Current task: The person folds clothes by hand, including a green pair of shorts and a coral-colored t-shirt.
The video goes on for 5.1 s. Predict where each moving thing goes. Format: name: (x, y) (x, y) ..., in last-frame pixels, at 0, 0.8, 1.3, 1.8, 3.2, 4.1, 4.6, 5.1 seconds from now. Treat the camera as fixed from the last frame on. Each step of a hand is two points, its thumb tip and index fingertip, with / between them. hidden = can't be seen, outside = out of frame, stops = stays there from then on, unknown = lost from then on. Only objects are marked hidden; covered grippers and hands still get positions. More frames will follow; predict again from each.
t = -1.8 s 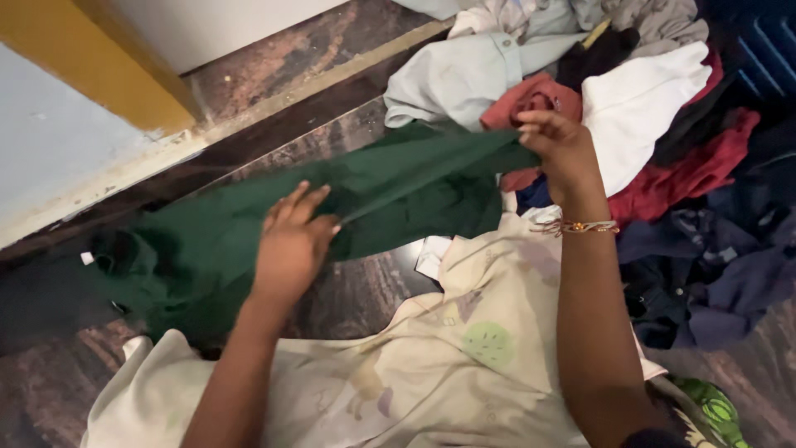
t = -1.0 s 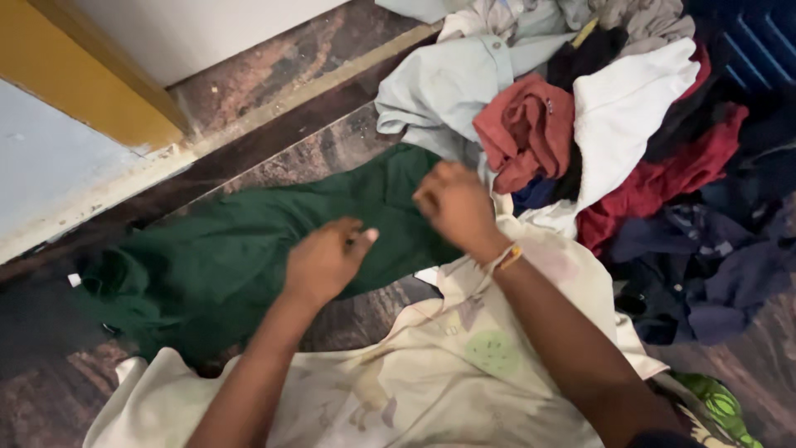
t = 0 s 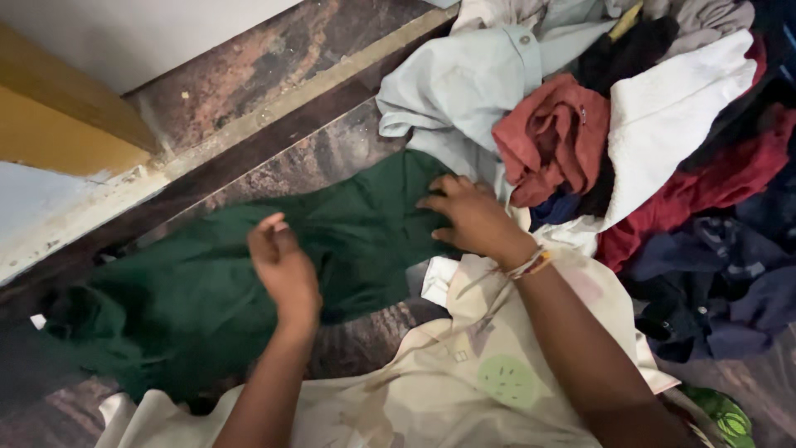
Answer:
dark green shorts: (255, 276) (276, 270) (307, 237) (287, 245) (299, 229) (290, 234) (296, 227) (286, 228)
left hand: (286, 226)/(287, 219) (396, 148)/(403, 137) (404, 220)/(393, 186) (382, 221)/(370, 184) (381, 264)/(369, 233) (373, 257)/(362, 236) (448, 212)/(434, 181) (434, 206)/(419, 169)
right hand: (436, 227)/(429, 206) (464, 172)/(477, 145) (510, 142)/(505, 137) (478, 217)/(482, 196) (431, 178)/(439, 152) (442, 135)/(454, 144) (485, 131)/(489, 119) (447, 189)/(458, 181)

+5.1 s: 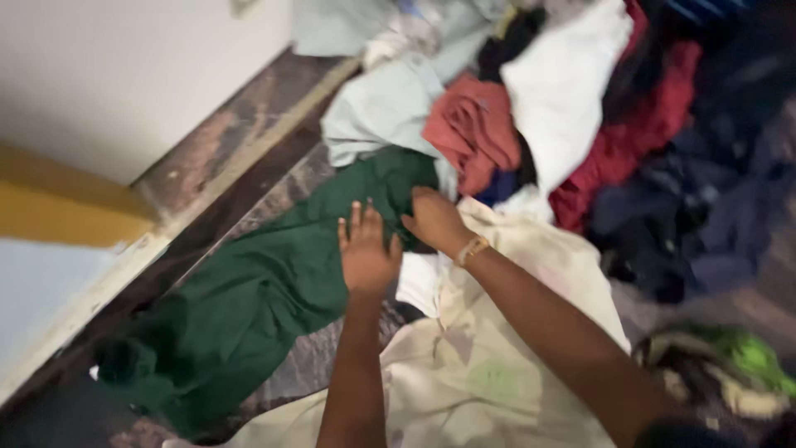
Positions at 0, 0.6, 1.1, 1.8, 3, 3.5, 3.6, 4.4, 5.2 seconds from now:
dark green shorts: (274, 286) (275, 277) (286, 280) (278, 287) (240, 328) (245, 315) (254, 307) (251, 316) (270, 298)
left hand: (396, 235)/(376, 208) (378, 218)/(372, 213) (406, 211)/(384, 211) (309, 319)/(293, 298) (354, 313)/(335, 286) (152, 356)/(80, 377) (144, 366)/(76, 390) (269, 300)/(238, 283) (227, 322)/(206, 295)
right hand: (408, 218)/(416, 208) (445, 212)/(454, 211) (429, 197)/(445, 180) (413, 193)/(427, 180) (321, 239)/(320, 200) (327, 239)/(330, 203) (328, 238)/(331, 200) (334, 221)/(335, 185) (355, 217)/(352, 183)

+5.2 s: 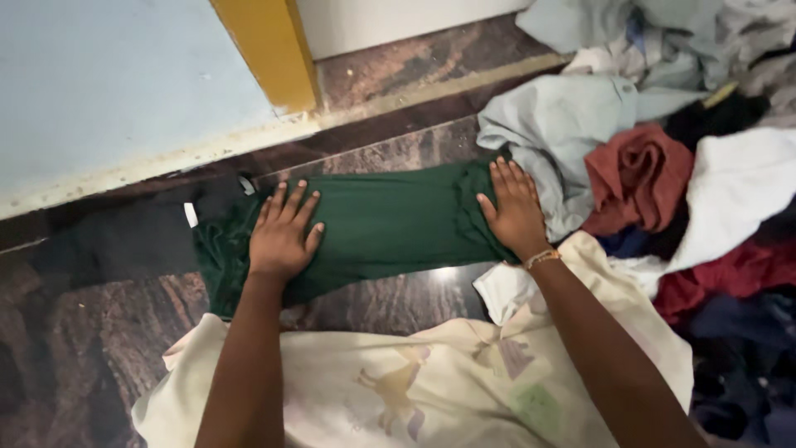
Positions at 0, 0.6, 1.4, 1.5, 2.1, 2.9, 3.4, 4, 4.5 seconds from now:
dark green shorts: (367, 227) (359, 227) (358, 234) (349, 236) (332, 242) (327, 238) (330, 237) (332, 234) (339, 239)
left hand: (320, 226)/(315, 193) (379, 254)/(372, 210) (428, 293)/(434, 254) (433, 295)/(443, 252) (408, 226)/(397, 213) (420, 257)/(423, 220) (420, 277)/(426, 239) (424, 291)/(421, 269) (422, 249)/(419, 213)
right hand: (479, 196)/(493, 164) (491, 210)/(519, 178) (493, 219)/(514, 198) (491, 220)/(509, 202) (432, 251)/(438, 211) (433, 222)/(434, 189) (421, 169)/(431, 137) (452, 154)/(468, 128) (454, 246)/(478, 210)

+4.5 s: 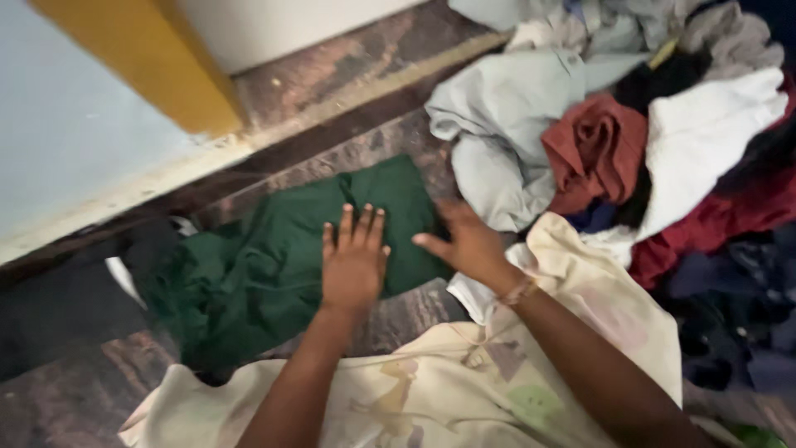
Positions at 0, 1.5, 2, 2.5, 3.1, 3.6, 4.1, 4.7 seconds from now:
dark green shorts: (296, 255) (291, 254) (249, 266) (258, 269) (264, 273) (258, 268) (256, 268) (249, 275)
left hand: (387, 250)/(377, 213) (338, 243)/(303, 210) (314, 237)/(294, 231) (302, 231)/(288, 182) (339, 204)/(308, 177) (330, 195)/(313, 170) (327, 183)/(292, 162) (343, 237)/(326, 196)
right hand: (418, 241)/(438, 200) (392, 205)/(405, 192) (322, 263)/(318, 230) (307, 250)/(302, 209) (302, 264)/(296, 220) (326, 299)/(328, 260) (341, 333)/(334, 287) (336, 339)/(332, 298)

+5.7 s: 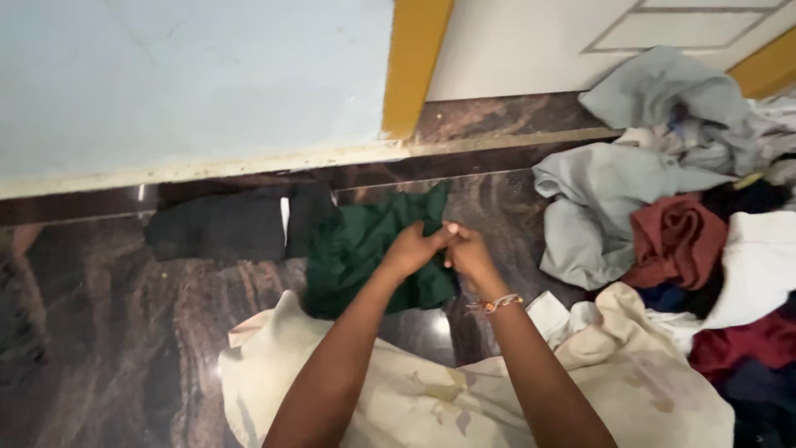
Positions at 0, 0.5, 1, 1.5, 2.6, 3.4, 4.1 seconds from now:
dark green shorts: (379, 251) (400, 256) stops
left hand: (452, 229)/(426, 229) (429, 224)/(436, 231) (448, 248)/(432, 222) (466, 251)/(457, 216) (416, 231)/(416, 205) (418, 231)/(415, 207) (418, 244)/(409, 212)
right hand: (447, 232)/(441, 226) (421, 246)/(426, 219) (412, 254)/(417, 222) (402, 251)/(418, 219) (431, 311)/(437, 278) (427, 257)/(428, 225) (440, 304)/(447, 270)

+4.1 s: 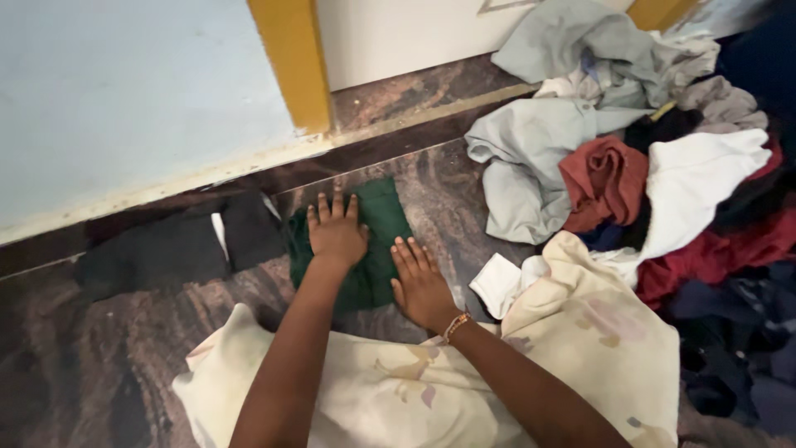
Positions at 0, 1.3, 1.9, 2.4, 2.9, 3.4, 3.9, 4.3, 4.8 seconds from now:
dark green shorts: (352, 245) (379, 243) (380, 246) (378, 224) (361, 227) (321, 208) (308, 219) (314, 205) (276, 219)
folded black garment with white stripe: (184, 246) (184, 246) (184, 246) (184, 246) (184, 246) (184, 246) (184, 246) (169, 250) (112, 273)
left hand: (365, 227)/(351, 198) (387, 251)/(390, 218) (380, 258)/(378, 256) (411, 281)/(412, 264) (413, 297)/(406, 269) (316, 235)/(311, 241) (322, 247)/(296, 210) (304, 231)/(279, 200) (246, 249)/(235, 216)
right hand: (393, 281)/(395, 248) (400, 256)/(408, 219) (409, 245)/(405, 224) (389, 235)/(382, 215) (343, 209)/(351, 178) (325, 188)/(357, 173) (334, 240)/(326, 206) (320, 232)/(329, 196) (299, 245)/(292, 210)

